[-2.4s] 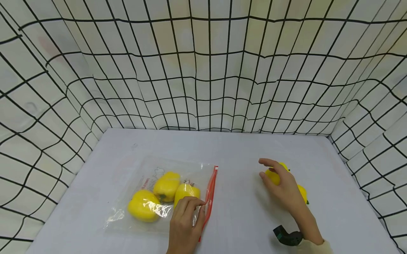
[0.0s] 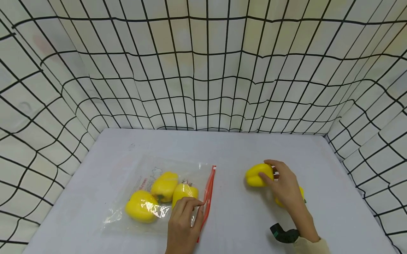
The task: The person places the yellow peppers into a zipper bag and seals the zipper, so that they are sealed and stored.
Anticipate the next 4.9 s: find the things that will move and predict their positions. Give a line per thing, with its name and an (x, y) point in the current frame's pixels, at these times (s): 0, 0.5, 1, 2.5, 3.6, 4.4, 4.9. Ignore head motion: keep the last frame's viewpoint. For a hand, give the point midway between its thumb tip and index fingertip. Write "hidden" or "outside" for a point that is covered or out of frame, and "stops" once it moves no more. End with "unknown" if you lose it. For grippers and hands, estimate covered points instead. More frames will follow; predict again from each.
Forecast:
yellow bell pepper: (259, 175) (250, 179) (235, 188) (222, 189) (206, 189) (200, 190) (198, 189)
right hand: (254, 168) (244, 171) (231, 178) (223, 186) (208, 189) (202, 190) (202, 189)

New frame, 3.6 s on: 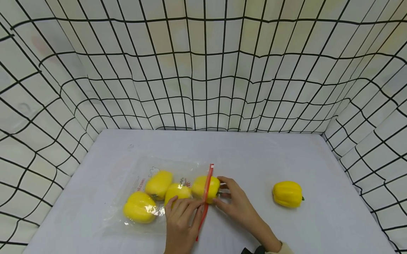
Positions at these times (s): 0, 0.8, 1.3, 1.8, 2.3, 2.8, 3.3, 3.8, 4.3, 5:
yellow bell pepper: (205, 188) (200, 189) (197, 188) (199, 189) (202, 187) (196, 184) (192, 179) stops
right hand: (207, 188) (202, 189) (201, 188) (203, 192) (208, 188) (203, 191) (194, 197) (192, 199) (196, 198) (218, 191)

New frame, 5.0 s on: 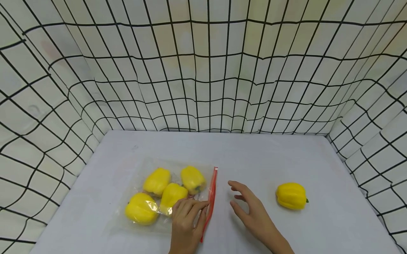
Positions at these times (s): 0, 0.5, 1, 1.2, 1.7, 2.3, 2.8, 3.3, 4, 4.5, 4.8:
yellow bell pepper: (291, 196) (291, 196) (291, 196) (291, 196) (291, 196) (291, 196) (291, 196) (291, 194) (290, 193) (285, 194) (280, 196)
right hand: (222, 192) (246, 184) (273, 180) (284, 179) (306, 182) (303, 187) (294, 191) (288, 192) (288, 191) (283, 192) (279, 193)

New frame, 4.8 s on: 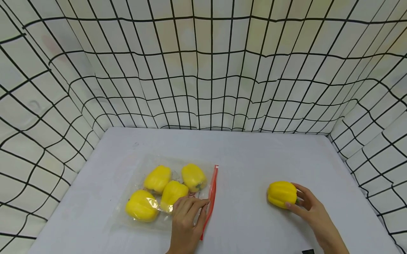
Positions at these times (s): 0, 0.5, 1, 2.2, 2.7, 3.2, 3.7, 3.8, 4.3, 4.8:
yellow bell pepper: (282, 195) (271, 194) (271, 194) (251, 194) (235, 198) (222, 202) (215, 207) (212, 207) (205, 202) (201, 197)
right hand: (280, 192) (275, 192) (267, 190) (247, 191) (233, 194) (219, 197) (210, 202) (209, 203) (205, 199) (206, 197)

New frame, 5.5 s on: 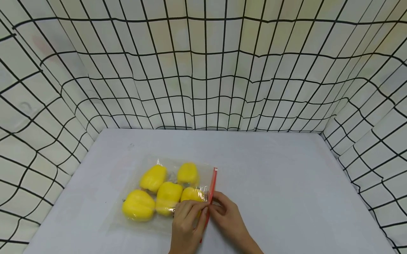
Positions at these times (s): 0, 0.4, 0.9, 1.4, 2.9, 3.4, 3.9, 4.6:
yellow bell pepper: (188, 174) (188, 174) (188, 174) (188, 174) (188, 174) (188, 174) (188, 174) (189, 183)
left hand: (201, 204) (201, 204) (201, 204) (200, 204) (194, 175) (195, 159) (200, 156) (204, 158)
right hand: (198, 200) (196, 202) (196, 193) (190, 190) (208, 168) (206, 165) (206, 162) (205, 161)

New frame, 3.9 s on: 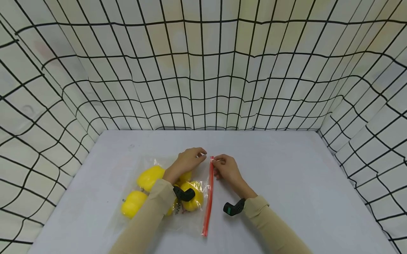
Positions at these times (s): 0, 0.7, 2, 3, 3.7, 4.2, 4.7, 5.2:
clear zipper bag with red seal: (172, 199) (172, 199) (174, 197) (179, 192) stops
yellow bell pepper: (185, 176) (186, 177) (188, 175) (185, 172) (185, 171) (184, 170) stops
yellow bell pepper: (192, 197) (193, 195) (194, 193) (198, 189) (196, 188) stops
left hand: (199, 155) (203, 157) (201, 153) (198, 146) (197, 144) stops
right hand: (205, 161) (204, 160) (203, 165) (203, 179) (205, 190) (206, 194) (206, 199) (208, 212)

